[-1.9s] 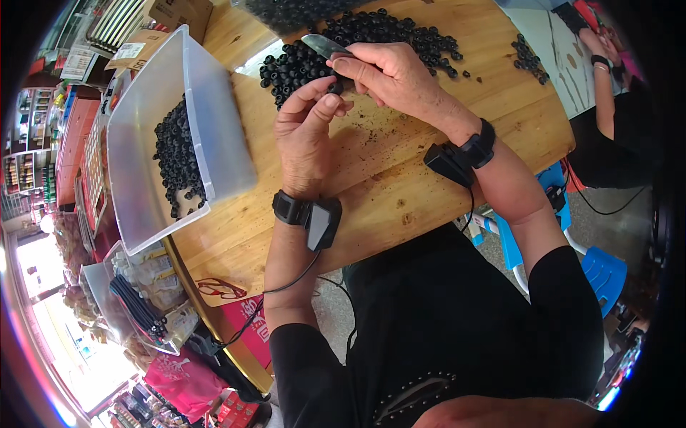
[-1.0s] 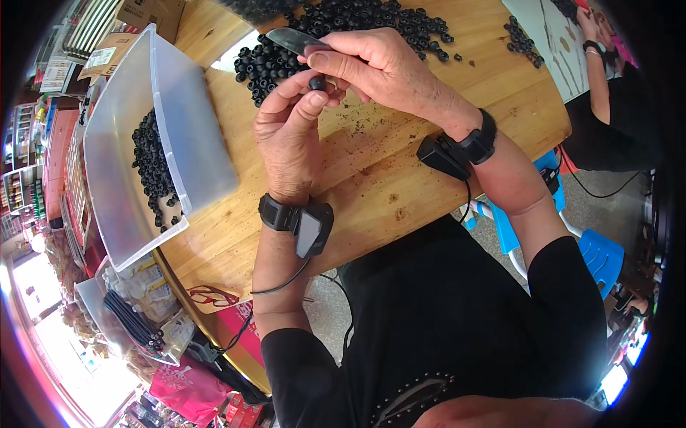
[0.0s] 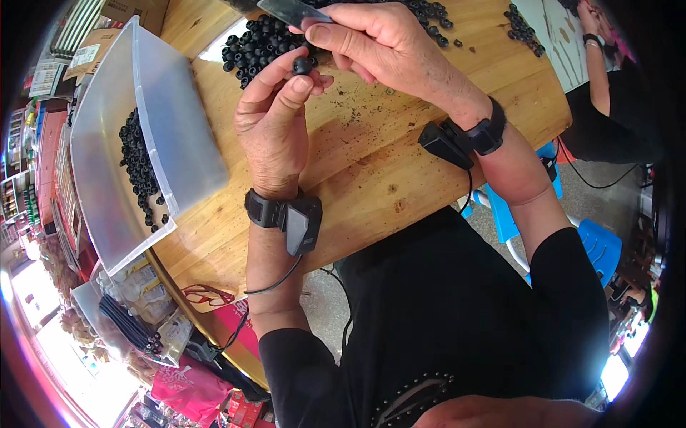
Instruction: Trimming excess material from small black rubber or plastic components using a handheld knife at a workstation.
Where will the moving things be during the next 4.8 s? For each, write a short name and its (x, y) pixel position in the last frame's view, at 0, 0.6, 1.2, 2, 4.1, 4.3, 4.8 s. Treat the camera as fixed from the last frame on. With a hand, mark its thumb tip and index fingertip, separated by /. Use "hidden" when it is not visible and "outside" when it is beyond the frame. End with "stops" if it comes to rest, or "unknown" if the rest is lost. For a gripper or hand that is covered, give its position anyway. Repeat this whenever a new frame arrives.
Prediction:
yellow-handled knife: (296, 12) (272, 57) (288, 30) (286, 35) (303, 7) (299, 7) (294, 17)
small black rubber cap: (302, 66) (298, 69) (292, 73) (308, 72) (245, 69) (98, 141) hidden
left hand: (306, 81)/(298, 50) (300, 80)/(293, 57) (288, 89)/(288, 54) (305, 85)/(303, 56) (253, 76)/(234, 57) (113, 132)/(95, 125) (268, 78)/(260, 84)
right hand: (310, 34)/(308, 40) (298, 84)/(284, 59) (304, 51)/(289, 54) (298, 52)/(307, 51) (308, 31)/(294, 35) (307, 24)/(321, 47) (305, 37)/(295, 43)

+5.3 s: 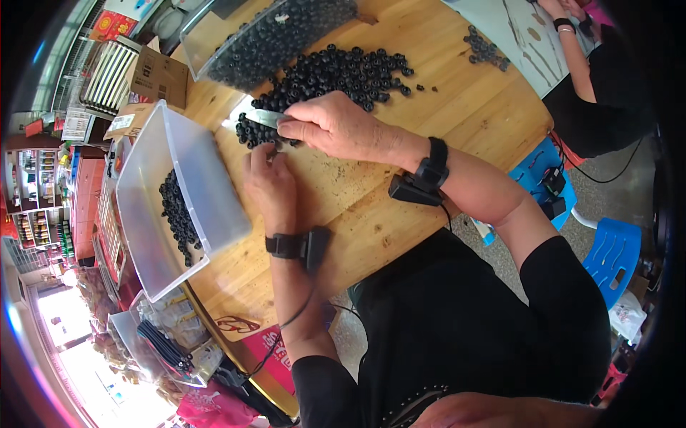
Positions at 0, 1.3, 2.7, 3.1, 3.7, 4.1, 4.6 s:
yellow-handled knife: (272, 119) (272, 137) (269, 134) (271, 139) (269, 127) (270, 137) (276, 114)
small black rubber cap: (271, 156) (283, 147) (286, 143) (291, 151) (290, 145) (290, 148) (283, 146)
left hand: (278, 156)/(273, 148) (285, 155)/(275, 143) (288, 154)/(274, 137) (291, 159)/(278, 142) (288, 159)/(279, 135) (293, 155)/(285, 140) (285, 162)/(271, 137)
right hand: (283, 132)/(294, 131) (286, 149)/(287, 142) (286, 149)/(278, 130) (290, 155)/(279, 135) (284, 138)/(275, 122) (284, 150)/(292, 141) (283, 129)/(280, 137)

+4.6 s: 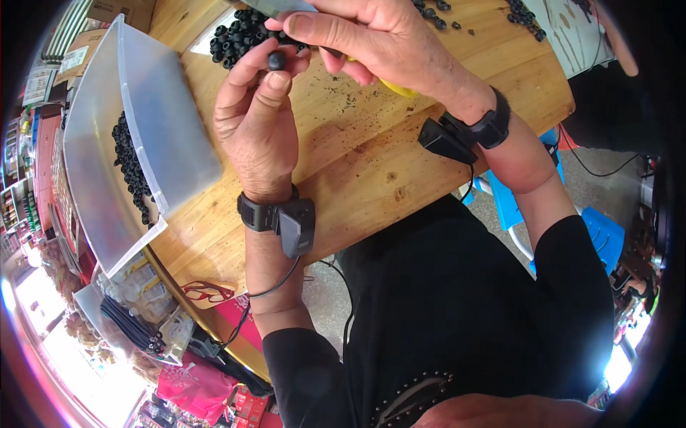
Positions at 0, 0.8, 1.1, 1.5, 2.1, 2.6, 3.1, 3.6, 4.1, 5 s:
yellow-handled knife: (283, 6) (282, 6) outside outside outside (489, 19) (467, 27) stops
small black rubber cap: (277, 61) (129, 116) (202, 127) (202, 127) hidden hidden hidden hidden hidden hidden
pile of black rubber caps: (242, 39) (242, 39) (242, 39) (242, 39) (242, 39) (242, 39) (242, 39) (242, 39) (242, 39) (341, 1)
left hand: (282, 77)/(267, 41) (148, 118)/(127, 102) (118, 122)/(101, 111) (244, 125)/(231, 103) (221, 142)/(218, 136) (226, 147)/(222, 146) (232, 156)/(225, 148) (245, 152)/(238, 142) (87, 181)/(77, 179) (277, 35)/(233, 30)
right hand: (294, 25)/(279, 42) (287, 22)/(282, 28) (297, 6)/(300, 30) (295, 17)/(300, 32) outside outside outside stops

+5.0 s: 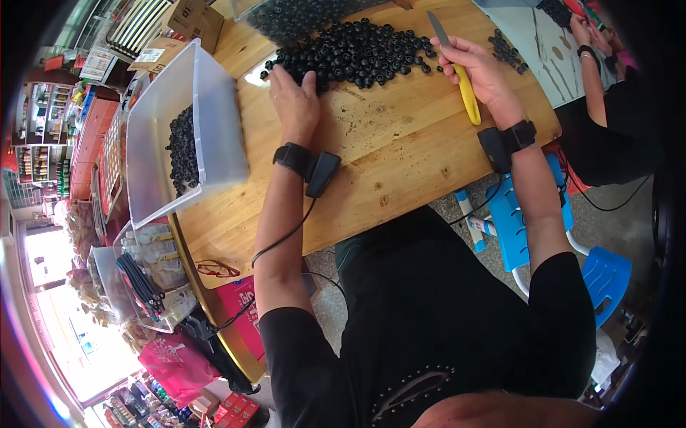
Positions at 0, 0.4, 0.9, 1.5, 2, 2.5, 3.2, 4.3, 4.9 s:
yellow-handled knife: (456, 66) (443, 68) (338, 66) (328, 79) (325, 80) (318, 82) (309, 99) (308, 86) (307, 87)
pile of black rubber caps: (352, 53) (331, 52) stops
left hand: (311, 76)/(280, 67) (305, 94)/(274, 76) (324, 108)/(313, 99) (319, 110)/(315, 89) (323, 110)/(317, 90) (318, 110)/(316, 90) (317, 111)/(319, 97) (327, 117)/(322, 93) (327, 119)/(320, 98)
right hand: (443, 47)/(431, 41) (429, 49)/(416, 44) (325, 68)/(318, 66) (330, 95)/(320, 90) (330, 96)/(318, 87) (329, 101)/(316, 81) (328, 109)/(311, 95) (328, 101)/(313, 83) (328, 102)/(314, 84)

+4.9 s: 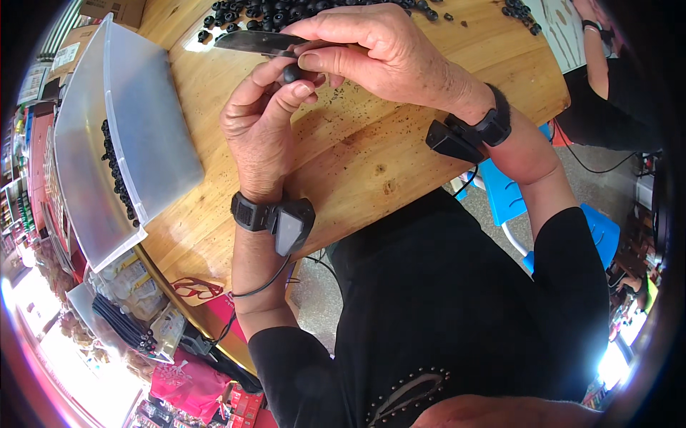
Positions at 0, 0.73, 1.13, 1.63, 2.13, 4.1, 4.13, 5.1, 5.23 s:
yellow-handled knife: (270, 43) (275, 69) (281, 24) (270, 63) (277, 51) (347, 27) (347, 27) (305, 1) (293, 16)
small black rubber cap: (292, 74) (297, 74) (300, 74) (298, 78) (307, 77) (78, 153) (78, 159) hidden hidden
left hand: (302, 86)/(289, 56) (306, 84)/(303, 73) (312, 84)/(304, 56) (308, 84)/(305, 68) (312, 87)/(306, 66) (94, 146)/(72, 142) (88, 149)/(65, 148) (281, 65)/(275, 47) (268, 61)/(267, 43)
right hand: (306, 62)/(281, 37) (304, 80)/(290, 61) (306, 45)/(283, 36) (307, 71)/(285, 56) (309, 55)/(301, 53) (311, 1)/(297, 10) (311, 2)/(297, 10) (314, 9)/(299, 9) (308, 27)/(294, 27)

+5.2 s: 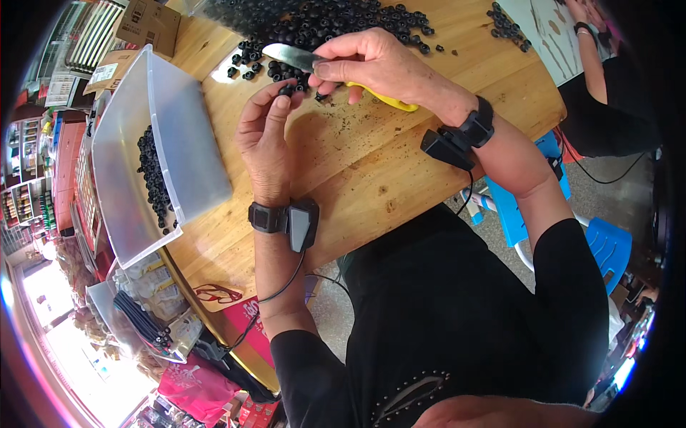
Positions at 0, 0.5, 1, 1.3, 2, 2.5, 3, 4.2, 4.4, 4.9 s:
yellow-handled knife: (304, 61) (300, 74) (296, 72) (294, 72) (293, 75) (290, 83) (292, 87) stops
small black rubber cap: (286, 92) (302, 97) (303, 97) (304, 97) (313, 102) (301, 99) (304, 97) (330, 111) (322, 108) (331, 110)
left hand: (286, 98)/(285, 83) (303, 105)/(298, 85) (311, 107)/(296, 86) (312, 106)/(299, 88) (317, 113)/(309, 93) (304, 108)/(300, 86) (305, 107)/(312, 89) (333, 117)/(334, 106) (329, 113)/(331, 106) (336, 119)/(335, 110)
right hand: (316, 71)/(306, 70) (313, 86)/(300, 84) (314, 83)/(300, 80) (318, 85)/(301, 74) (316, 84)/(306, 82) (313, 95)/(300, 89) (317, 94)/(300, 84) (316, 92)/(312, 86) (324, 98)/(310, 90) (318, 95)/(309, 90)

